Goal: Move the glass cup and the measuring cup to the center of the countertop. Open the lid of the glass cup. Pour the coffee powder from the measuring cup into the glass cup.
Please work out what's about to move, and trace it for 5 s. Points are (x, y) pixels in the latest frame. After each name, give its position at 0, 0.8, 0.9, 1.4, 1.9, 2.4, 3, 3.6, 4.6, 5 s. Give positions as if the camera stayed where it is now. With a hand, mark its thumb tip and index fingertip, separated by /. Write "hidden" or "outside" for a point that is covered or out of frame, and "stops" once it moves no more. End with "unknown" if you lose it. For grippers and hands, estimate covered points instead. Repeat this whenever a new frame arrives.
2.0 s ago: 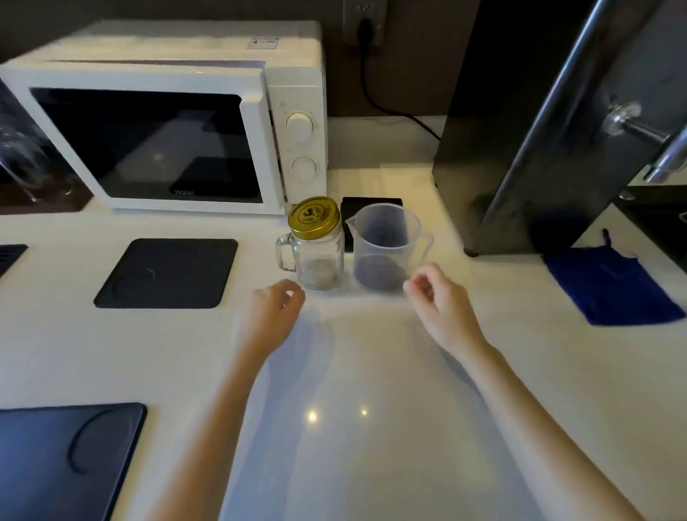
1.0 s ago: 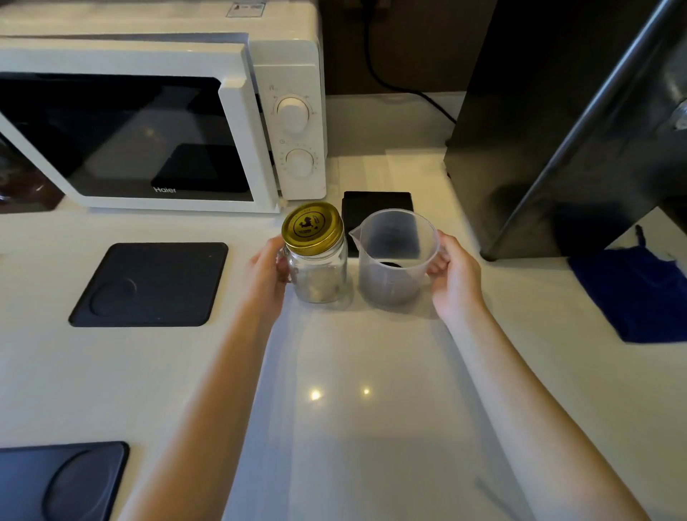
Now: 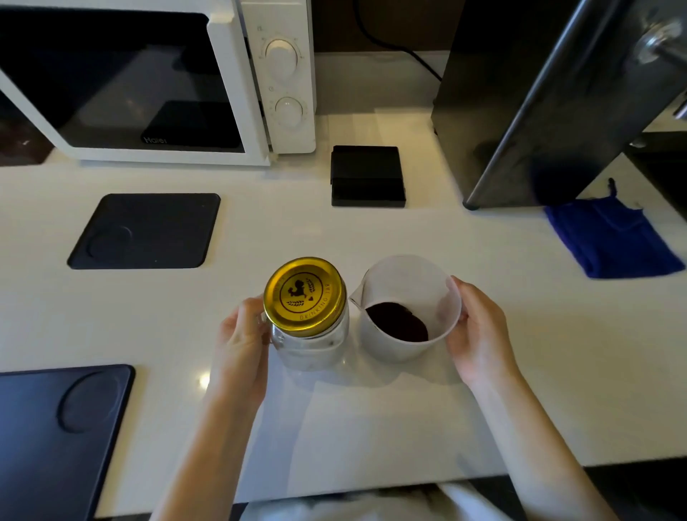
glass jar mug with handle: (309, 333) (307, 337) (309, 329) (309, 329) (309, 329) (309, 329) (309, 329) (309, 329) (314, 322) (325, 300)
gold metal lid: (305, 295) (300, 300) (301, 300) (303, 298) (299, 247) (339, 249) (349, 267) (345, 269) (345, 269) hidden
translucent plastic measuring cup: (406, 307) (411, 308) (411, 308) (411, 308) (411, 308) (411, 308) (411, 308) (411, 308) (405, 297) (422, 230)
left hand: (266, 300)/(290, 322) (261, 310)/(288, 327) (252, 307)/(285, 310) (271, 350)/(257, 307) (271, 351)/(264, 309) (271, 348)/(266, 310) (274, 348)/(266, 312) (249, 344)/(266, 328) (275, 290)/(266, 335) (291, 266)/(275, 314)
right hand: (445, 285)/(457, 295) (460, 262)/(458, 276) (452, 247)/(448, 256) (285, 354)/(268, 266) (273, 303)/(243, 220) (337, 273)/(316, 225) (356, 286)/(335, 244) (415, 227)/(400, 237) (445, 267)/(454, 292) (460, 183)/(484, 228)

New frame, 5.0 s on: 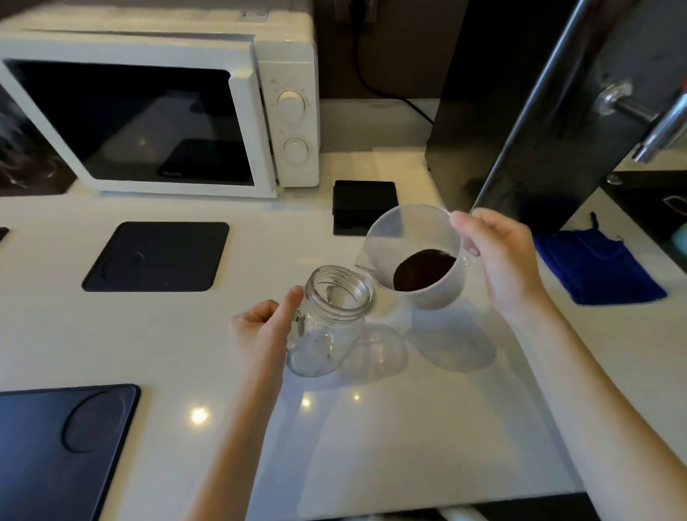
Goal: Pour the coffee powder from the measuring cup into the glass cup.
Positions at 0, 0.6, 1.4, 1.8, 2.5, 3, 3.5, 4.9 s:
glass jar mug with handle: (327, 321) (343, 317) (346, 316) stops
translucent plastic measuring cup: (418, 256) (401, 250) (394, 247) (392, 244) (385, 238) (382, 237) (381, 237) (385, 227)
left hand: (297, 288)/(281, 333) (327, 278)/(303, 329) (330, 283)/(300, 328) (331, 280)/(305, 326) (329, 279)/(307, 324) (327, 280)/(303, 321) stops
right hand: (450, 214)/(473, 254) (380, 211)/(408, 222) (356, 221)/(392, 225) (342, 222)/(379, 225) (331, 214)/(367, 216) (323, 217)/(359, 216) (322, 219)/(359, 221) (319, 219)/(352, 222)

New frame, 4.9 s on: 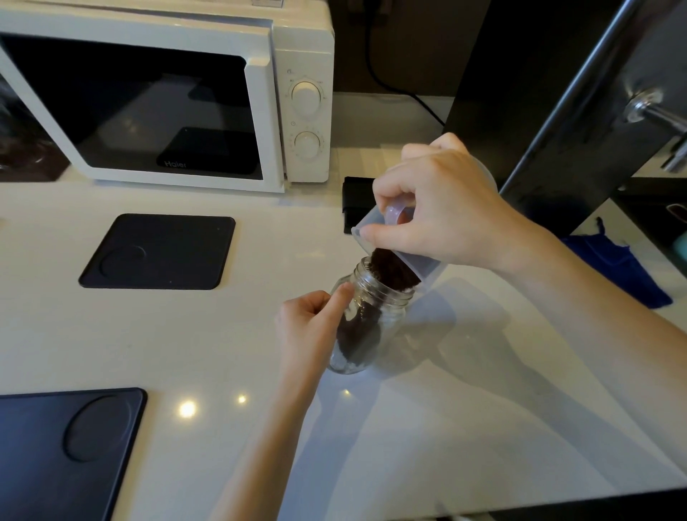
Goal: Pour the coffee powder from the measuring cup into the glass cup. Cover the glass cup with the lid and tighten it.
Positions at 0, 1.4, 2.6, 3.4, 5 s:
glass jar mug with handle: (367, 316) (365, 315) (367, 316) (336, 327) (347, 325)
translucent plastic measuring cup: (416, 231) (417, 226) (420, 219) (435, 245) (432, 298)
left hand: (350, 281)/(324, 325) (348, 280)/(330, 325) (346, 281)/(325, 326) (300, 299)/(285, 338) (315, 367)/(281, 320)
right hand: (353, 222)/(388, 226) (350, 230)/(388, 232) (355, 231)/(388, 232) (460, 192)/(471, 210) (341, 272)/(355, 253)

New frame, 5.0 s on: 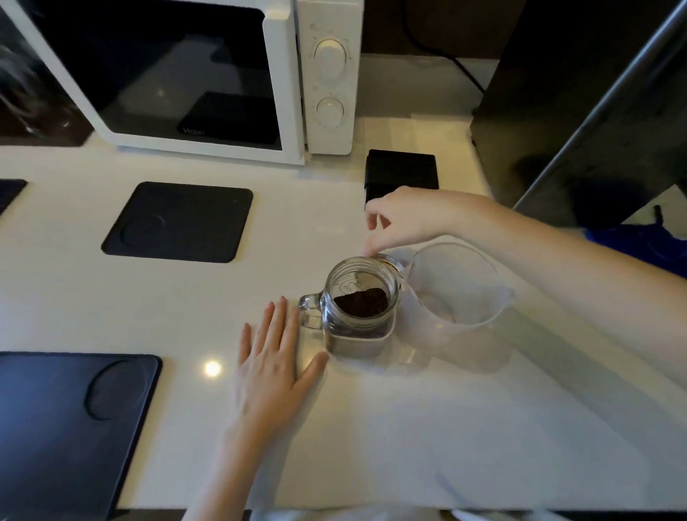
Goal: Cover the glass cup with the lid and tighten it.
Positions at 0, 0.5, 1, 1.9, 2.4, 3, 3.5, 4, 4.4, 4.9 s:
gold metal lid: (386, 269) (376, 258) (366, 247) (365, 287) (364, 282) (359, 286) (362, 288) stops
left hand: (325, 350)/(294, 299) (321, 347)/(301, 301) (321, 348)/(300, 302) (370, 340)/(343, 269) stops

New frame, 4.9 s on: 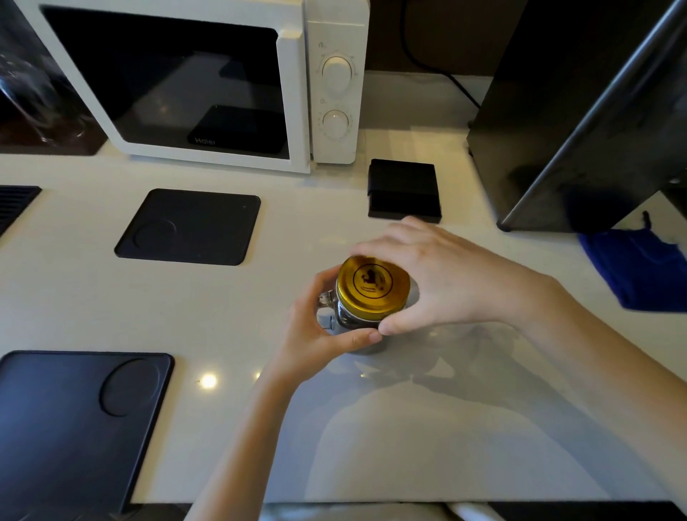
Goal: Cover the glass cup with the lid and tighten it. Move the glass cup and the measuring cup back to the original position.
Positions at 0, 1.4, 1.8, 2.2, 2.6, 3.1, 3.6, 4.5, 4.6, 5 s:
glass jar mug with handle: (361, 313) (356, 310) (353, 304) (350, 260) (361, 221) (363, 211) stops
gold metal lid: (372, 285) (373, 283) (366, 276) (359, 231) (367, 183) (370, 174) stops
translucent plastic measuring cup: (456, 306) (456, 306) (456, 306) (456, 306) (456, 306) (456, 306) (456, 306) (462, 247) (460, 227) (442, 211)
left hand: (382, 329)/(353, 266) (379, 332)/(351, 270) (376, 323)/(347, 265) (368, 272)/(346, 227) (372, 220)/(353, 188) (377, 208)/(353, 173) (357, 283)/(344, 261) (371, 311)/(357, 280) stops
right hand: (373, 334)/(349, 253) (349, 325)/(360, 255) (344, 315)/(358, 250) (337, 260)/(352, 211) (345, 208)/(359, 170) (352, 189)/(366, 140) (489, 219)/(478, 224) (504, 213)/(501, 223) (500, 195)/(498, 203) (479, 183)/(480, 191)

